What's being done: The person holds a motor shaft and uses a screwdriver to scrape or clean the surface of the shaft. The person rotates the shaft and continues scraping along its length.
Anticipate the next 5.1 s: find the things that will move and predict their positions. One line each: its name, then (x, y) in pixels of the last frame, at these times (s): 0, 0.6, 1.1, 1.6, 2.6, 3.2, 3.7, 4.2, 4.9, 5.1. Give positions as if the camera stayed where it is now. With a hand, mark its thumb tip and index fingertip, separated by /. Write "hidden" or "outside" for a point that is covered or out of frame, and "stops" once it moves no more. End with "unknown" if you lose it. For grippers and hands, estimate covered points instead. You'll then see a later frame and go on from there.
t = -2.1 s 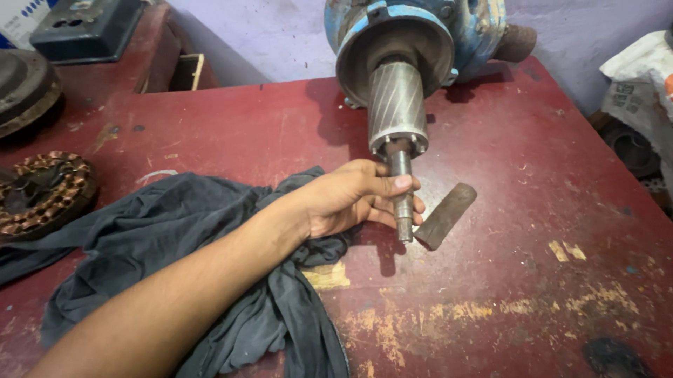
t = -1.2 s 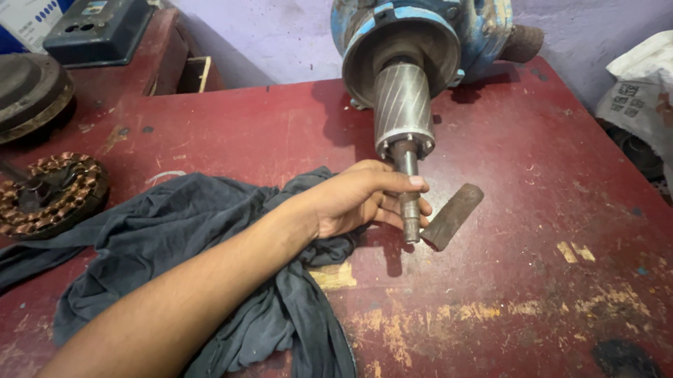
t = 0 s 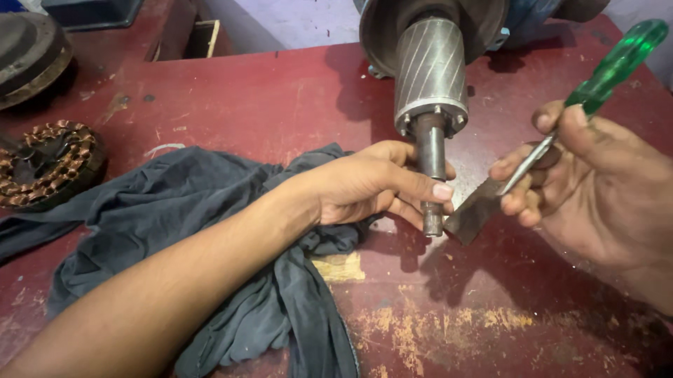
green-handled screwdriver: (580, 106) (582, 123) (571, 149) (590, 187) (589, 263) (582, 282) (589, 277) (599, 270) (600, 271) (591, 269)
left hand: (441, 190)/(451, 175) (448, 193)/(444, 178) (441, 186)/(450, 177) (438, 179)/(451, 172) (438, 181)/(450, 170) (440, 183)/(454, 171) (436, 161)/(456, 171) (437, 167)/(449, 171) stops
right hand: (574, 126)/(555, 144) (511, 184)/(499, 179) (477, 199)/(469, 192) (477, 211)/(482, 200) (462, 229)/(479, 228) (454, 230)/(475, 227) (453, 231)/(474, 229) (463, 232)/(486, 241) (460, 227)/(490, 245) (456, 226)/(478, 232)

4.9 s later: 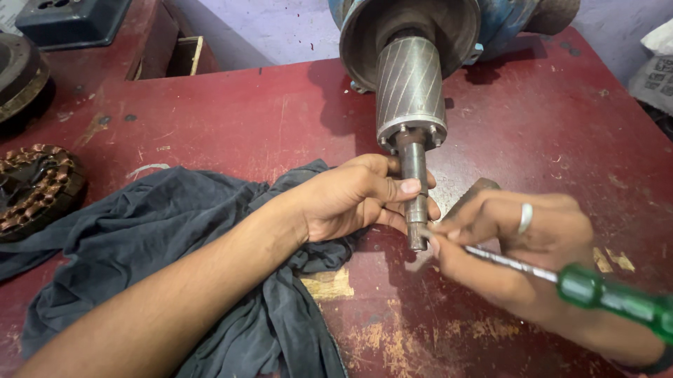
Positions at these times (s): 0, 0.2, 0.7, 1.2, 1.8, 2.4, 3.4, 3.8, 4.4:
green-handled screwdriver: (572, 282) (564, 280) (564, 279) (567, 277) (562, 285) (571, 275) (576, 264) (570, 274) (554, 284)
left hand: (418, 181)/(431, 182) (418, 183)/(433, 182) (417, 181)/(433, 180) (416, 181)/(433, 179) (418, 183)/(429, 180) (418, 187)/(432, 174) (429, 193)/(427, 185) stops
right hand: (440, 241)/(469, 259) (436, 240)/(458, 246) (439, 240)/(460, 245) (437, 237)/(456, 246) (438, 238)/(458, 241) (442, 235)/(463, 244) (448, 234)/(452, 227) (439, 238)/(445, 233) (432, 244)/(442, 241)

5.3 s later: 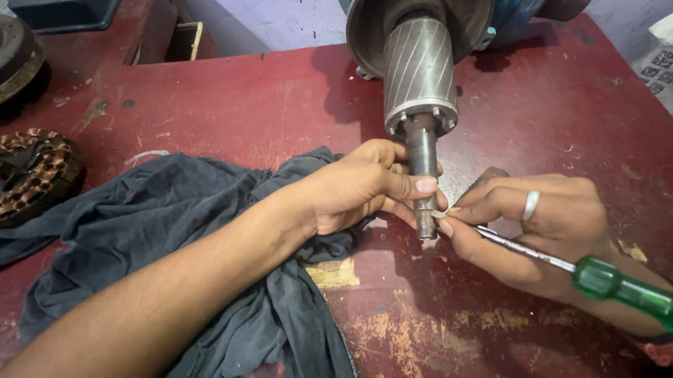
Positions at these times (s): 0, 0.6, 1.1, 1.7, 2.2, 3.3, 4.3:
green-handled screwdriver: (586, 274) (592, 242) (581, 260) (572, 255) (575, 259) (592, 262) (588, 264)
left hand: (435, 182)/(436, 183) (432, 181)/(436, 179) (433, 181)/(439, 180) (438, 183)/(438, 181) (437, 184)/(437, 178) (430, 181)/(446, 166) (436, 182)/(438, 174)
right hand: (452, 228)/(457, 224) (456, 220)/(461, 221) (449, 227)/(456, 225) (435, 221)/(442, 220) (443, 226)/(446, 223) (454, 223)/(463, 219) (449, 225)/(454, 219)

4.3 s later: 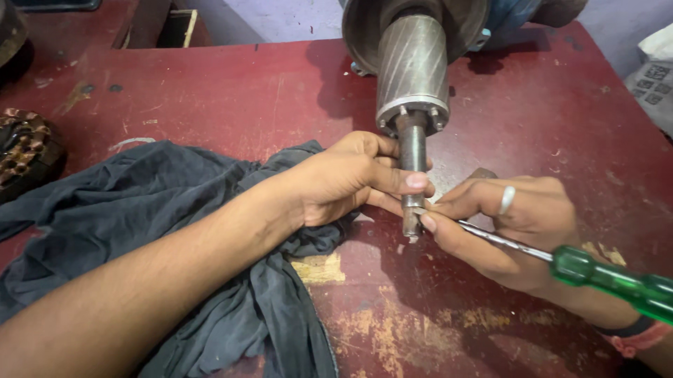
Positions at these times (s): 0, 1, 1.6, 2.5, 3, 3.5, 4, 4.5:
left hand: (421, 178)/(425, 170) (418, 174)/(423, 171) (415, 165)/(427, 166) (421, 162)/(419, 164) (419, 158)/(423, 169) (421, 161)/(427, 169) stops

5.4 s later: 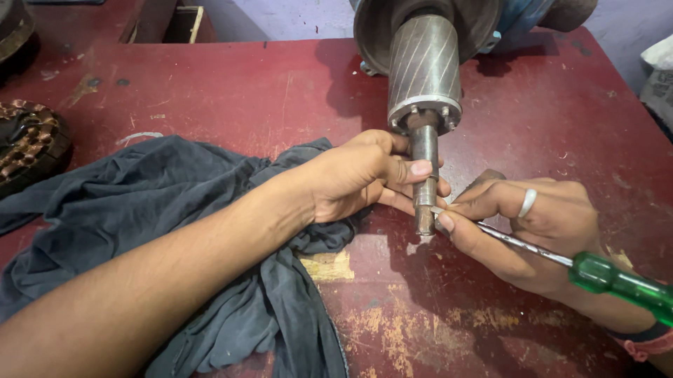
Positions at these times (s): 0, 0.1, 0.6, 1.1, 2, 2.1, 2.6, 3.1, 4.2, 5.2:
green-handled screwdriver: (583, 268) (584, 266) (582, 253) (571, 260) (578, 259) (572, 263) (583, 267) (582, 270) (587, 262) (580, 270)

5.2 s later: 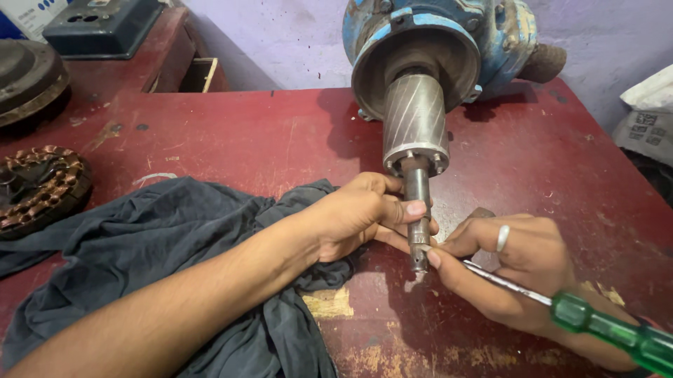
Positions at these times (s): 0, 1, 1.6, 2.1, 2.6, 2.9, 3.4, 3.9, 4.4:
green-handled screwdriver: (564, 308) (592, 303) (570, 303) (565, 310) (552, 332) (546, 335) (542, 326) (543, 322) (560, 316)
right hand: (438, 261)/(449, 261) (463, 267)/(460, 256) (448, 263)/(453, 254) (443, 262)/(451, 255) (434, 263)/(446, 256) (437, 255)/(451, 256) (435, 261)/(445, 258) (432, 257)/(444, 258) (439, 264)/(448, 254)

